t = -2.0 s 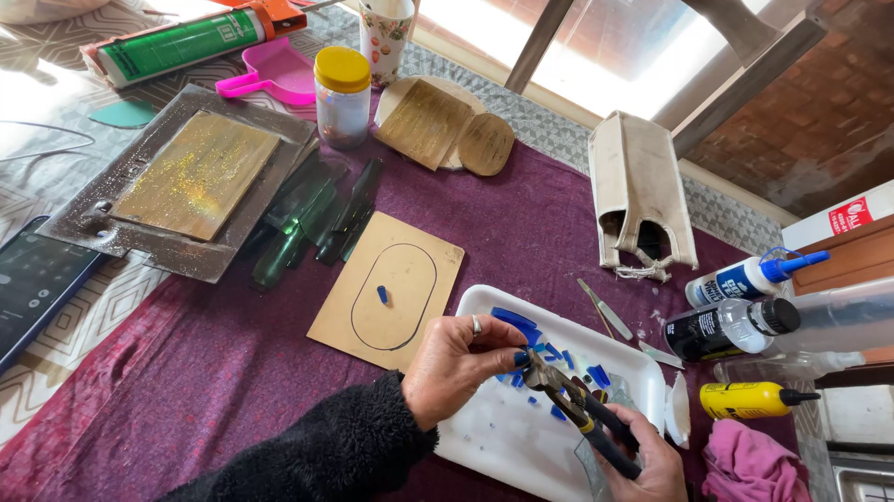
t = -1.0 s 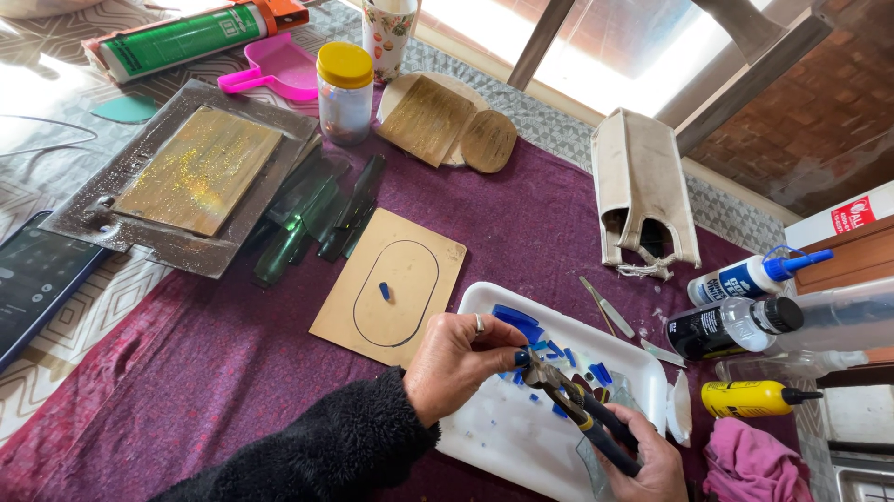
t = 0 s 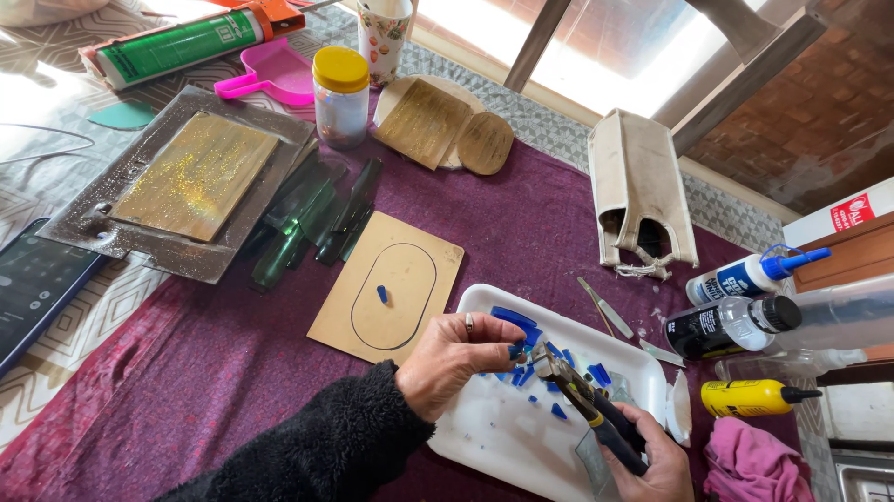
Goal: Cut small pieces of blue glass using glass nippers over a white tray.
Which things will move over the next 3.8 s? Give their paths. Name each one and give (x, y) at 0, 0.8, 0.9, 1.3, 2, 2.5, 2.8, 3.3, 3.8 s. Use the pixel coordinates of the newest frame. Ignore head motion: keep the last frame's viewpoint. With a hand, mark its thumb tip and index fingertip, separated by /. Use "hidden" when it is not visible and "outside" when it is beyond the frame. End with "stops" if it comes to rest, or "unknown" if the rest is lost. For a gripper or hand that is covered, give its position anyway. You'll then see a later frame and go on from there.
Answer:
left hand: (513, 356)/(522, 341) (511, 361)/(519, 349) (509, 363)/(514, 350) (511, 364)/(509, 349) (508, 362)/(501, 345) stops

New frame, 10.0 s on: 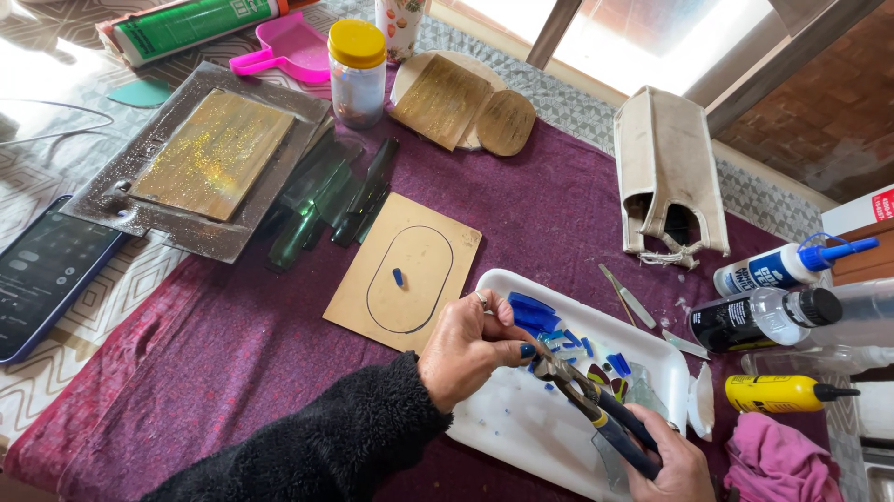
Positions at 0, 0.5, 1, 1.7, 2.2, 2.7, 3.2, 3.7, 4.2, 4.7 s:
glass nippers with black and yellow handles: (595, 403) (594, 404) (596, 405) (592, 405) (592, 403) (589, 407) (594, 407) (594, 408) (589, 408) (592, 421)
left hand: (523, 347)/(505, 325) (522, 349)/(502, 320) (525, 352)/(505, 325) (521, 348)/(502, 323) (525, 347)/(503, 318) (523, 347)/(503, 321) (523, 349)/(498, 319) (528, 349)/(501, 320) (529, 348)/(502, 322) (524, 340)/(497, 308)

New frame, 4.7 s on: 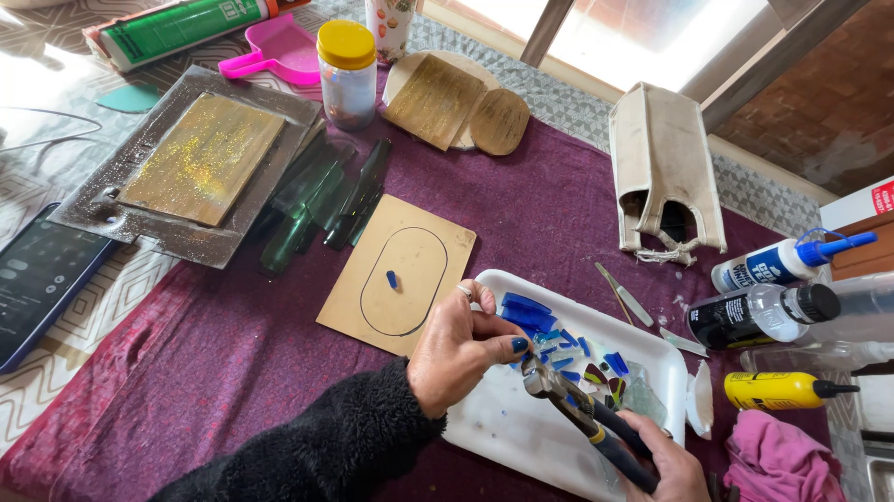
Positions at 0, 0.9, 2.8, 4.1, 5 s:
glass nippers with black and yellow handles: (590, 418) (615, 394) (645, 390) (625, 375) (612, 383)
small blue glass piece: (528, 346) (477, 291) (420, 276) (390, 284) (390, 284)
left hand: (516, 339)/(488, 307) (462, 289)/(452, 267) (416, 273)/(420, 262) (488, 338)/(476, 342) (503, 311)/(517, 298)
right hand: (619, 453)/(623, 411) (659, 421)/(670, 390) (650, 416)/(676, 384) (649, 407)/(668, 374) (640, 419)/(653, 383)

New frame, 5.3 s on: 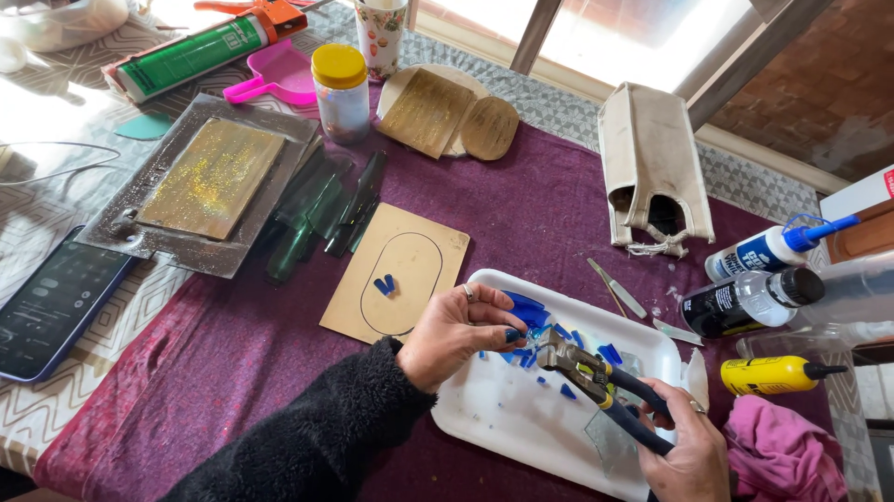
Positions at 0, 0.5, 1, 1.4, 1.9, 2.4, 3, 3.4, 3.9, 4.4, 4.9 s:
glass nippers with black and yellow handles: (603, 382) (597, 387) (594, 389) (593, 388) (594, 389) (589, 399) (587, 406) (588, 407) (585, 401) (586, 399) (588, 408)
small blue glass piece: (522, 336) (527, 346) (528, 349) (528, 349) (525, 349) (524, 362) (518, 373) (518, 374) (521, 365) (521, 363) (523, 374)
left hand: (506, 334)/(507, 307) (517, 347)/(510, 327) (517, 347)/(508, 329) (514, 346)/(503, 327) (513, 356)/(524, 344) (512, 365)/(517, 359) (508, 372)/(509, 381) (507, 373)/(509, 381) (509, 366)/(514, 363) (510, 365)/(518, 363) (512, 375)/(518, 377)
right hand: (631, 417)/(643, 380) (628, 419)/(638, 380) (626, 420)/(636, 385) (627, 417)/(639, 388) (628, 419)/(640, 391) (624, 424)/(631, 396) (614, 428)/(620, 399) (613, 427)/(619, 398) (613, 424)/(619, 398) (619, 428)/(624, 392) (611, 432)/(616, 403)

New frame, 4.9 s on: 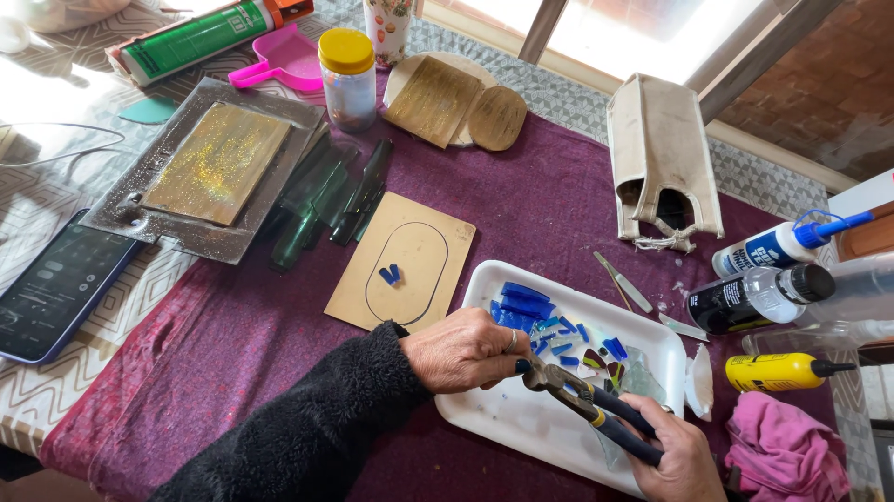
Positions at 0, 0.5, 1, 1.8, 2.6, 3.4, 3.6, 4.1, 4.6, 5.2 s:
glass nippers with black and yellow handles: (592, 402) (595, 406) (617, 381) (631, 374) (630, 374) (618, 381) stops
small blue glass piece: (529, 365) (532, 366) (537, 335) (527, 330) (524, 331) (535, 329) (536, 326) (534, 323) (539, 329) (534, 324)
left hand: (519, 366)/(525, 368) (524, 362)/(517, 381) (520, 328)/(530, 333) (508, 313)/(536, 304) (521, 336)/(540, 319) (521, 330)/(532, 321) (523, 314)/(533, 319) (519, 328)/(530, 301) (523, 331)/(533, 312) (522, 317)/(524, 317)
right hand: (615, 426)/(621, 397) (615, 437)/(613, 408) (635, 418)/(646, 386) (647, 414)/(659, 388) (644, 414)/(656, 386) (637, 423)/(651, 387) stops

